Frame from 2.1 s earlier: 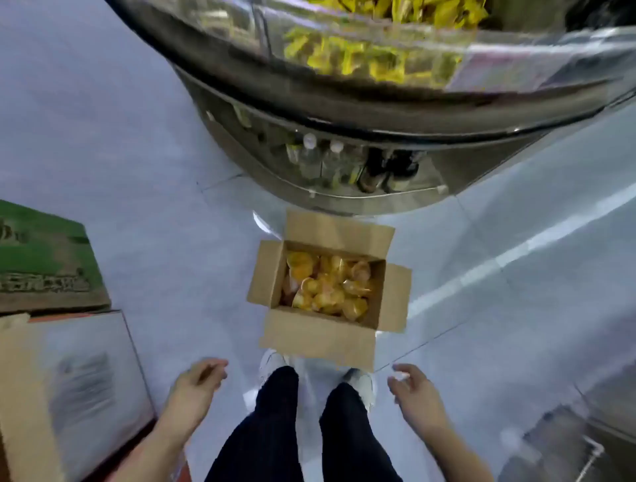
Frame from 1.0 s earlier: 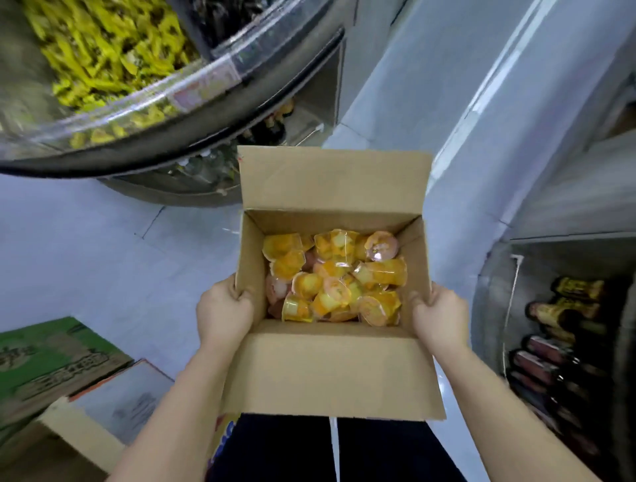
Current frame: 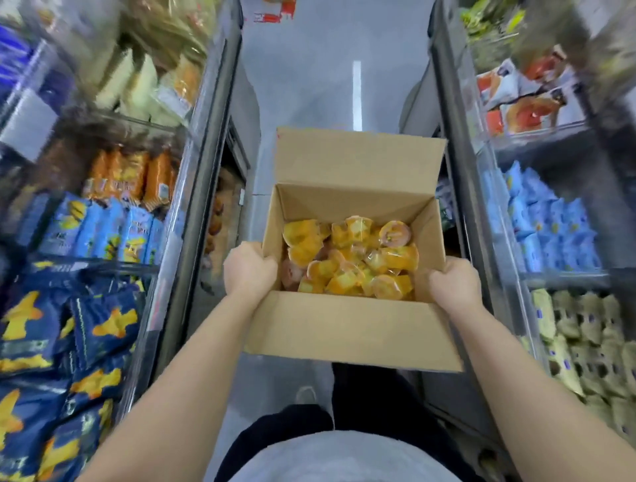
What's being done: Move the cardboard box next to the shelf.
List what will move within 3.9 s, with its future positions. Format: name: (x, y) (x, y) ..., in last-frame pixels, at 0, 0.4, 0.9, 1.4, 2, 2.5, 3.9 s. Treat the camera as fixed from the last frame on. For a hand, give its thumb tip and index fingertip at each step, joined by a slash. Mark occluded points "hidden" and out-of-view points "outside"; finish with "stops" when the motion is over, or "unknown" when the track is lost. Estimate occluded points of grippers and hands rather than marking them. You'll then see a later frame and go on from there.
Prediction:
open cardboard box: (353, 250) (374, 11) outside outside outside outside outside
left hand: (266, 258)/(267, 264) (292, 94)/(295, 100) outside outside outside outside outside
right hand: (432, 274)/(428, 281) (425, 98)/(423, 105) outside outside outside outside (196, 2)/(196, 4)

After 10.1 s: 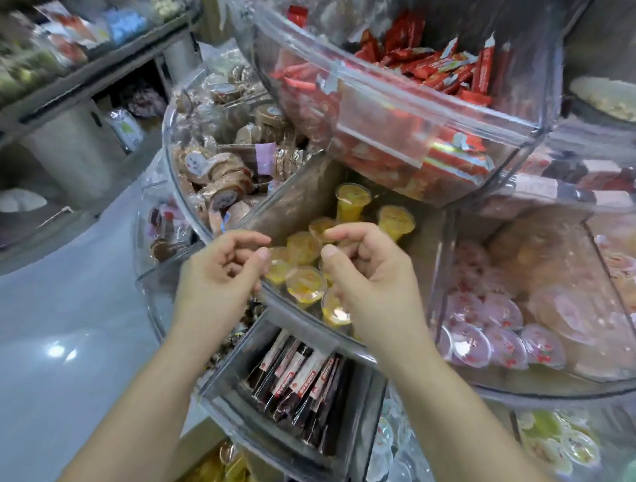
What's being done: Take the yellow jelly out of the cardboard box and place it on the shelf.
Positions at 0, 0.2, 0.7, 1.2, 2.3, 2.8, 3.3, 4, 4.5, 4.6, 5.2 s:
yellow jelly cup: hidden hidden hidden hidden outside outside (192, 305) (248, 216) (249, 214) (243, 210) (247, 209)
yellow jelly cup: hidden hidden hidden hidden outside outside (243, 278) (284, 197) (284, 196) stops
yellow jelly cup: hidden hidden hidden hidden outside outside (309, 350) (341, 236) (330, 216) (325, 218) (331, 218)
left hand: (265, 253)/(275, 245) (115, 370)/(118, 370) outside outside outside outside (257, 328)/(247, 266) (301, 223)/(281, 189) (297, 216)/(277, 188) (290, 212)/(271, 185) (291, 211)/(273, 181)
right hand: (322, 248)/(320, 238) (137, 380)/(121, 381) outside (228, 469)/(229, 465) outside (96, 459)/outside (307, 309)/(289, 302) (347, 230)/(328, 222) (312, 226)/(329, 211) (311, 232)/(319, 211) (311, 221)/(337, 210)

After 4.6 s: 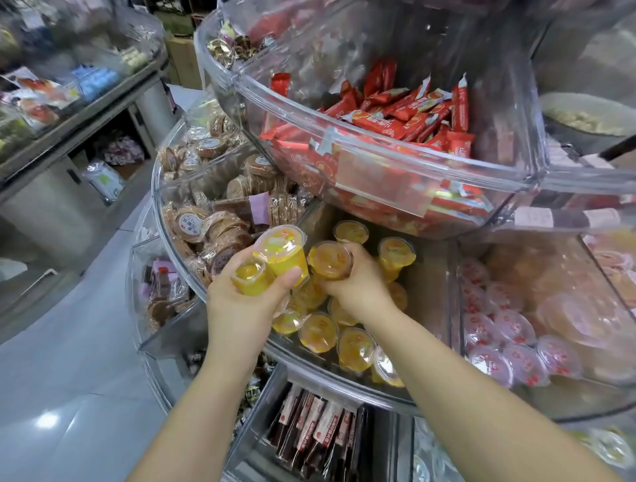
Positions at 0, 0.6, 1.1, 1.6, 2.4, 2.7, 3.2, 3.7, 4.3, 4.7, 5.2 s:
yellow jelly cup: (251, 275) (255, 273) (269, 285) (309, 295) (347, 302) (334, 294) (356, 266) (356, 269) (358, 266) stops
yellow jelly cup: (283, 251) (286, 252) (300, 261) (381, 275) (399, 287) (399, 291) (391, 281) (384, 281) (391, 284) (394, 280) (397, 283)
left hand: (300, 272)/(275, 244) (301, 270)/(276, 239) (316, 286)/(292, 250) (338, 271)/(328, 260) (352, 337)/(359, 271) (354, 323)/(348, 270) (365, 295)/(367, 240) (354, 290)/(362, 242) (350, 281)/(360, 247) (348, 281)/(358, 256) (357, 285)/(364, 241)
right hand: (317, 278)/(323, 257) (314, 264)/(337, 248) (329, 267)/(351, 253) (357, 295)/(368, 259) (365, 314)/(381, 266) (378, 313)/(393, 267) (392, 298)/(388, 254) (405, 300)/(393, 261) (427, 301)/(402, 270) (418, 315)/(409, 325) (348, 317)/(368, 297)

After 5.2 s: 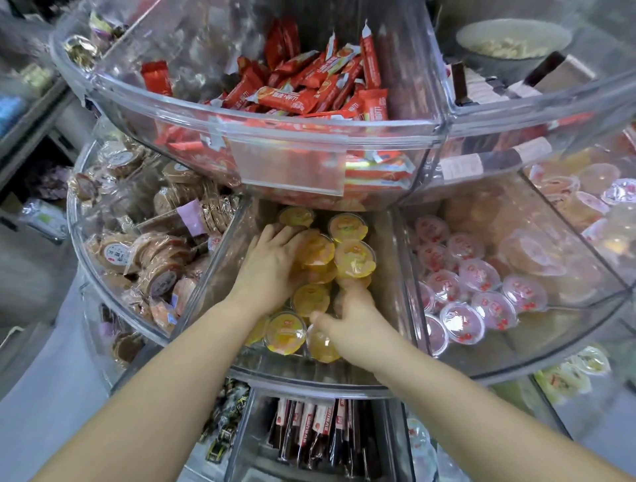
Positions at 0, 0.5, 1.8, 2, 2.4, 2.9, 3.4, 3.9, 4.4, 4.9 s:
yellow jelly cup: (314, 250) (317, 249) (321, 262) (325, 262) (324, 262) (316, 254) (313, 247) stops
left hand: (314, 273)/(311, 226) (317, 270)/(318, 222) (322, 269)/(341, 240) (329, 273)/(345, 244) (326, 278)/(346, 243) (276, 287)/(279, 249) (276, 283)/(281, 243) outside outside outside
right hand: (307, 312)/(328, 283) (329, 263)/(342, 267) (338, 284)/(335, 276) (345, 278)/(341, 260) (336, 306)/(337, 290) (292, 312)/(276, 300) (332, 286)/(299, 237) outside outside outside

